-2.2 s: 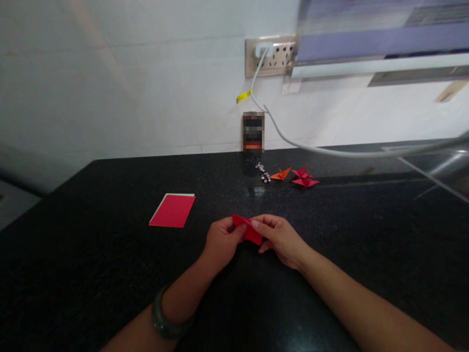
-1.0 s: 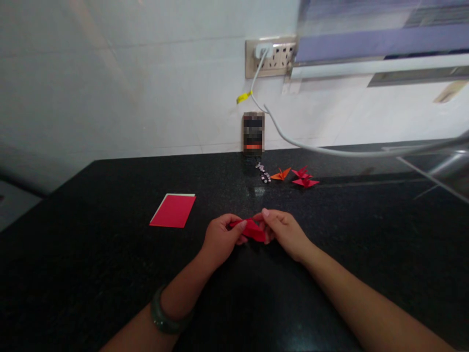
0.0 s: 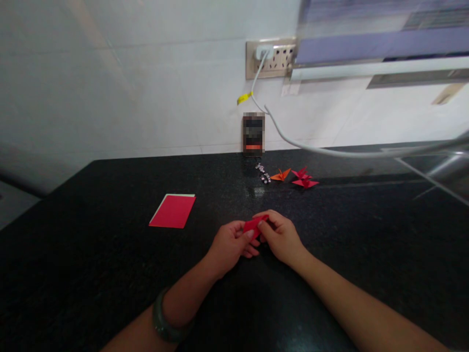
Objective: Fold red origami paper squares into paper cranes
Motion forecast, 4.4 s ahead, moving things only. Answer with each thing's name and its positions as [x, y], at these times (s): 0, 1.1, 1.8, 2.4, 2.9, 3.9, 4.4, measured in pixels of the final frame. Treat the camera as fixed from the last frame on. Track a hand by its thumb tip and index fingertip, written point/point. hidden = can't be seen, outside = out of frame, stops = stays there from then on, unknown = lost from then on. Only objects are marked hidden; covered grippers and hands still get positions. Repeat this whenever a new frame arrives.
partly folded red origami paper: [254, 226] [251, 222] [248, 236] [249, 237] [250, 240] stops
right hand: [259, 222]/[253, 221] [255, 222]/[253, 226] [253, 222]/[253, 226] [253, 223]/[253, 226] [253, 223]/[254, 225] [254, 223]/[259, 228] [257, 217]/[261, 228]

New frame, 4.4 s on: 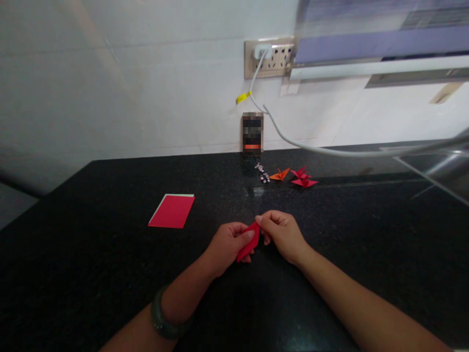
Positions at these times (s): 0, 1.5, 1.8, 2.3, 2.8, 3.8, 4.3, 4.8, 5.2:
partly folded red origami paper: [250, 241] [251, 224] [251, 221] [252, 222] [249, 223] [251, 223] [257, 222] [257, 219] [241, 225]
left hand: [256, 231]/[254, 238] [256, 228]/[255, 232] [253, 227]/[256, 229] [252, 227]/[253, 232] [257, 227]/[257, 231] [254, 226]/[256, 233] [259, 232]/[254, 239] [242, 214]/[254, 236] [243, 215]/[248, 218]
right hand: [257, 216]/[261, 227] [253, 222]/[257, 227] [249, 228]/[254, 229] [262, 210]/[265, 216] [247, 233]/[248, 224] [252, 222]/[250, 228] [258, 215]/[258, 228] [264, 221]/[253, 215] [260, 233]/[247, 237]

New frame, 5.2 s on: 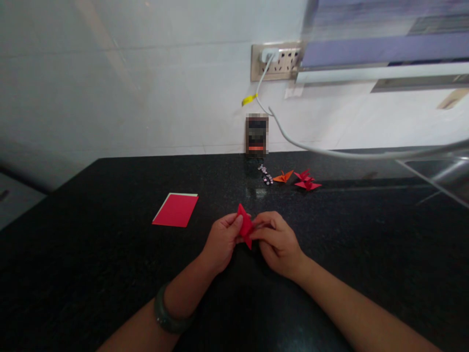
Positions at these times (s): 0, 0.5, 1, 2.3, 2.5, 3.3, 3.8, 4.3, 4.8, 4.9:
partly folded red origami paper: [245, 226] [252, 222] [252, 223] [254, 229] stops
left hand: [246, 216]/[251, 219] [255, 224]/[254, 222] [258, 229]/[255, 227] [257, 237]/[261, 229] [256, 236]/[259, 228] [255, 236]/[259, 228] [255, 234]/[259, 224] [254, 229]/[255, 224] [256, 233]/[255, 221] [256, 233]/[255, 222]
right hand: [263, 235]/[250, 238] [256, 227]/[256, 233] [257, 224]/[259, 233] [258, 226]/[255, 217] [259, 225]/[255, 216] [265, 223]/[260, 218] [260, 224]/[258, 225] [259, 228]/[257, 227] [257, 231]/[254, 230] [256, 232]/[255, 231]

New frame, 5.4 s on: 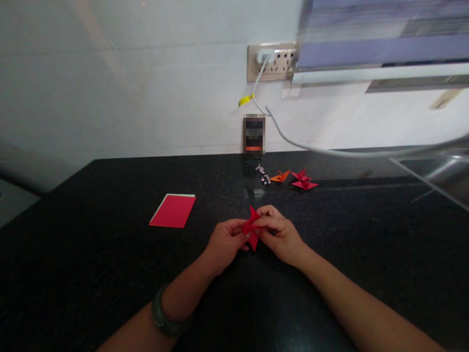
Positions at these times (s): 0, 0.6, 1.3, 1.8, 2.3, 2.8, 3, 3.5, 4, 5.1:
partly folded red origami paper: [252, 228] [253, 227] [247, 222] [246, 221] [248, 217] [246, 220] [246, 221] [247, 226] [246, 228] [254, 243]
left hand: [256, 234]/[257, 227] [258, 235]/[259, 227] [250, 227]/[251, 218] [249, 225]/[250, 218] [241, 216]/[248, 217] [240, 214]/[248, 223] [240, 213]/[249, 220] [248, 220]/[251, 225] [245, 221]/[248, 228] [253, 227]/[252, 227]
right hand: [256, 230]/[249, 231] [251, 233]/[244, 231] [248, 241]/[239, 230] [249, 238]/[240, 228] [256, 230]/[245, 220] [245, 247]/[241, 228] [246, 246]/[241, 229] [255, 232]/[249, 235] [251, 222]/[250, 229] [252, 233]/[258, 242]

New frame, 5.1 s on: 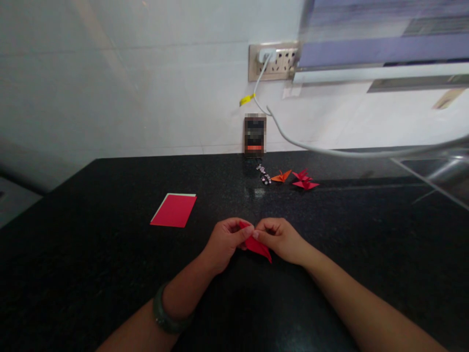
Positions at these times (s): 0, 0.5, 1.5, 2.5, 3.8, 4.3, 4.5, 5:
partly folded red origami paper: [254, 242] [245, 225] [249, 226] stops
left hand: [254, 227]/[252, 227] [240, 214]/[236, 219] [256, 227]/[256, 233] [257, 231]/[257, 236] [257, 231]/[256, 240] [258, 231]/[256, 238] [254, 230]/[254, 237] [254, 234]/[253, 244]
right hand: [252, 233]/[259, 242] [254, 231]/[256, 221] [261, 218]/[259, 219] [262, 219]/[254, 224] [258, 219]/[259, 223] [260, 218]/[258, 215] [261, 218]/[258, 217] [263, 218]/[261, 220]

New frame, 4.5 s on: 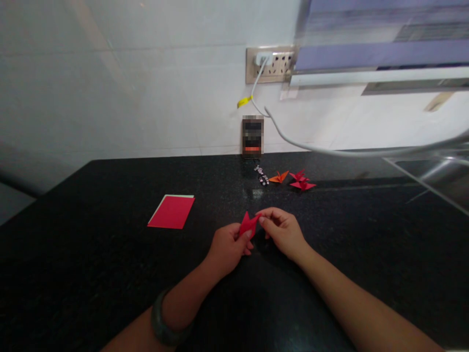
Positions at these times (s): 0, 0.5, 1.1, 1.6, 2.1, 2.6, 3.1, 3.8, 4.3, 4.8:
partly folded red origami paper: [248, 226] [249, 226] [250, 232] [251, 234] [252, 236] [252, 237] [252, 232] [251, 232] [251, 230] [252, 225]
left hand: [252, 231]/[252, 238] [252, 235]/[251, 245] [255, 232]/[255, 241] [257, 237]/[256, 246] [258, 239]/[259, 248] [258, 238]/[258, 247] [260, 234]/[257, 244] [260, 234]/[256, 246] [258, 232]/[256, 244] [255, 232]/[257, 240]
right hand: [259, 219]/[256, 218] [261, 219]/[260, 220] [253, 223]/[251, 228] [257, 227]/[254, 222] [258, 230]/[255, 224] [258, 224]/[255, 223] [256, 219]/[254, 225] [254, 221]/[256, 234] [256, 223]/[251, 222] [262, 214]/[256, 212]

